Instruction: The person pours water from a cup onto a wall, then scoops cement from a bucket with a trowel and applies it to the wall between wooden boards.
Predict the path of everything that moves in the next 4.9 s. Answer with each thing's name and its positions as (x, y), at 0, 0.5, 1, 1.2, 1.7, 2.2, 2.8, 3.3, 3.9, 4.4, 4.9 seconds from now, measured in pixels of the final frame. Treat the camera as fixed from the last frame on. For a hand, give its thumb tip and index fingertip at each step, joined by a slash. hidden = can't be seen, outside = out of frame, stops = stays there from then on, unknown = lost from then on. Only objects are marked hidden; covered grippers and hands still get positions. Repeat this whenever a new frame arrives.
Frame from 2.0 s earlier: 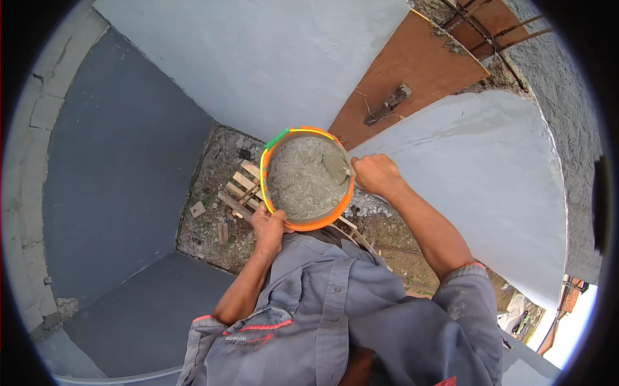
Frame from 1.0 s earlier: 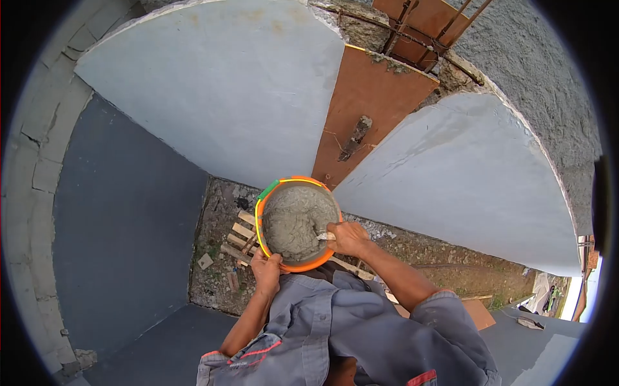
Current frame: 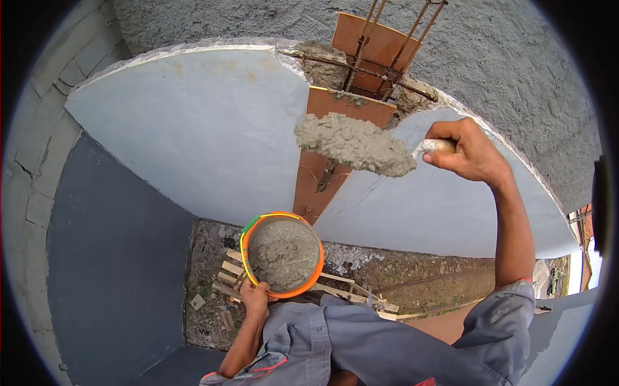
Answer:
metal trowel with pale handle: (382, 151) (397, 89) (328, 186) (312, 225) (295, 268) (311, 242) (385, 90) (361, 127) (299, 255) (299, 259) (305, 245)
right hand: (431, 157)/(438, 150) (433, 93)/(446, 99) (373, 185)/(373, 176) (330, 231)/(327, 226) (312, 273)/(311, 265) (345, 250)/(347, 239) (425, 97)/(428, 99) (410, 138)/(411, 129) (315, 260)/(315, 258) (319, 264)/(313, 258) (333, 249)/(327, 240)

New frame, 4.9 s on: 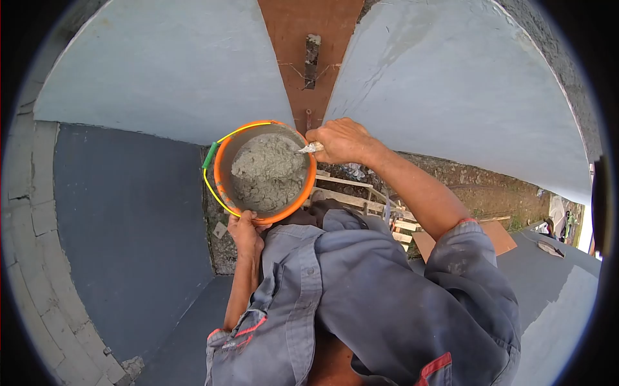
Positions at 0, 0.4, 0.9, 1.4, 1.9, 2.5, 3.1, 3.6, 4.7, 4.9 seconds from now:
metal trowel with pale handle: (287, 154) (287, 128) outside outside (291, 21) (300, 166) (288, 182) (280, 174) outside outside
right hand: (323, 155)/(316, 145) (331, 128)/(327, 114) outside outside (359, 7)/outside (314, 167)/(315, 162) (300, 187)/(299, 177) (306, 178)/(302, 164) outside outside

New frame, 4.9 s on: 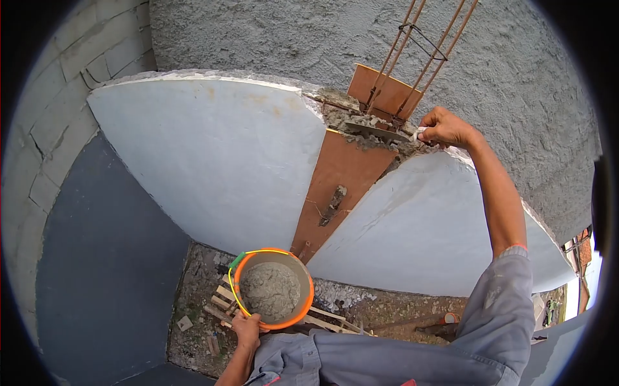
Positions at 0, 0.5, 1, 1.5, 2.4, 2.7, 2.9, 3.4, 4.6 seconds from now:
orange bucket with yellow handle: (274, 289) (275, 286) (284, 286) (283, 287) (282, 283) (281, 283) (282, 282) (276, 282) (286, 285)
metal trowel with pale handle: (388, 133) (378, 136) (354, 199) (303, 287) (308, 276) (337, 239) (377, 171) (394, 134) (307, 279)
left hand: (258, 316)/(254, 315) (259, 313)/(255, 311) (265, 311)/(261, 311) (267, 313)/(263, 309) (265, 307)/(262, 305) (264, 306)/(260, 304) (265, 306)/(261, 304) (260, 308)/(256, 306) (269, 309)/(265, 307)
right hand: (422, 138)/(428, 141) (400, 137)/(407, 133) (400, 192)/(401, 190) (314, 287)/(312, 284) (334, 279)/(335, 271) (376, 243)/(381, 233) (417, 181)/(421, 173) (426, 140)/(437, 146) (318, 281)/(319, 281)

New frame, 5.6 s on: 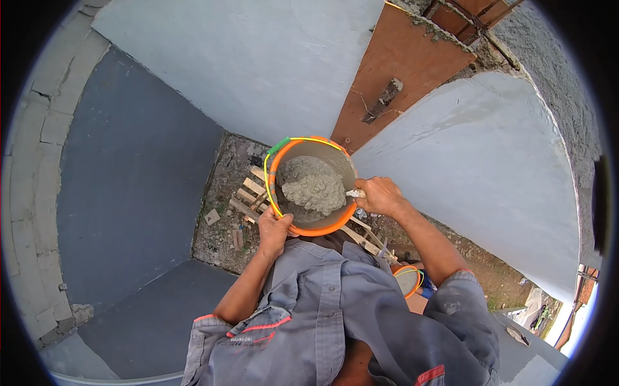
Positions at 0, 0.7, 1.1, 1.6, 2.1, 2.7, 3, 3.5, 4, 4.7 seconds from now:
metal trowel with pale handle: (333, 192) (480, 61) (488, 42) (457, 26) (376, 140) (339, 183) (329, 191) (319, 197) (345, 184) (467, 25)
right hand: (358, 202)/(358, 189) (525, 98)/(526, 91) (524, 63)/(528, 69) (495, 43)/(502, 46) (409, 150)/(409, 144) (353, 186)/(353, 184) (343, 198)/(344, 191) (335, 204)/(336, 193) (374, 193)/(375, 182) (510, 49)/(522, 62)

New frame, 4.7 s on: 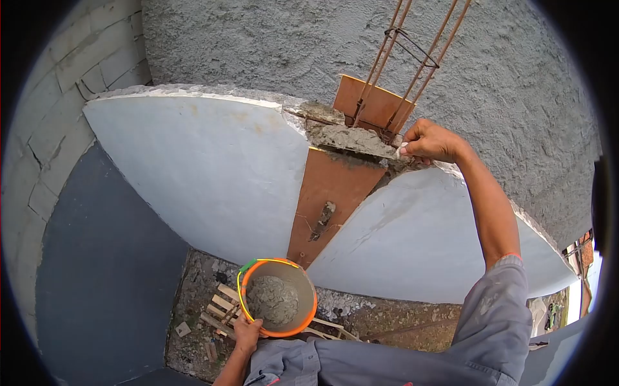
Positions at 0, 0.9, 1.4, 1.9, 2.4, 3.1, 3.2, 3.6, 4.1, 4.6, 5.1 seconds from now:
metal trowel with pale handle: (368, 149) (393, 157) (382, 154) (302, 268) (296, 305) (291, 312) (287, 311) (286, 313) (303, 296) (381, 187) (375, 157)
right hand: (405, 153)/(417, 157) (425, 161)/(437, 169) (417, 156)/(434, 163) (315, 276)/(319, 275) (312, 306)/(313, 302) (299, 317)/(300, 310) (295, 316)/(296, 309) (303, 316)/(304, 308) (331, 298)/(333, 290) (418, 201)/(426, 198) (413, 164)/(423, 169)

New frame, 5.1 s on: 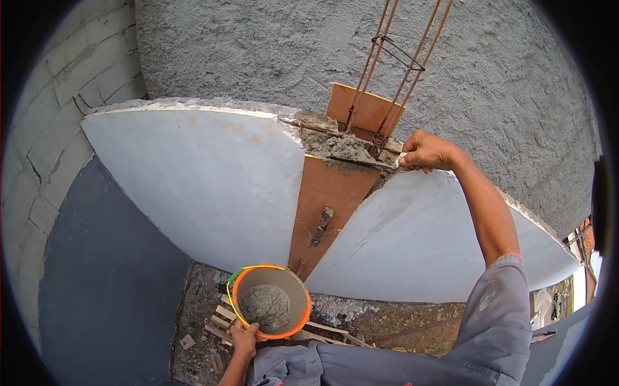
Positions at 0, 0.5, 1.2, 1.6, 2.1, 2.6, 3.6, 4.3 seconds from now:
orange bucket with yellow handle: (272, 302) (275, 302) (277, 302) (280, 304) (283, 311) (274, 309) (273, 308) (271, 303)
metal trowel with pale handle: (368, 160) (380, 158) (370, 159) (311, 271) (297, 312) (280, 318) (297, 306) (370, 165)
left hand: (256, 325)/(252, 322) (258, 324)/(254, 323) (260, 324)/(257, 323) (264, 325)/(261, 323) (270, 332)/(267, 330) (257, 334)/(255, 332) (258, 330)/(253, 329) (257, 325)/(252, 324)
right hand: (405, 164)/(415, 168) (411, 160)/(424, 168) (400, 162)/(415, 164) (329, 272)/(329, 268) (313, 311)/(313, 309) (296, 321)/(295, 320) (323, 309)/(318, 300) (409, 180)/(416, 183)

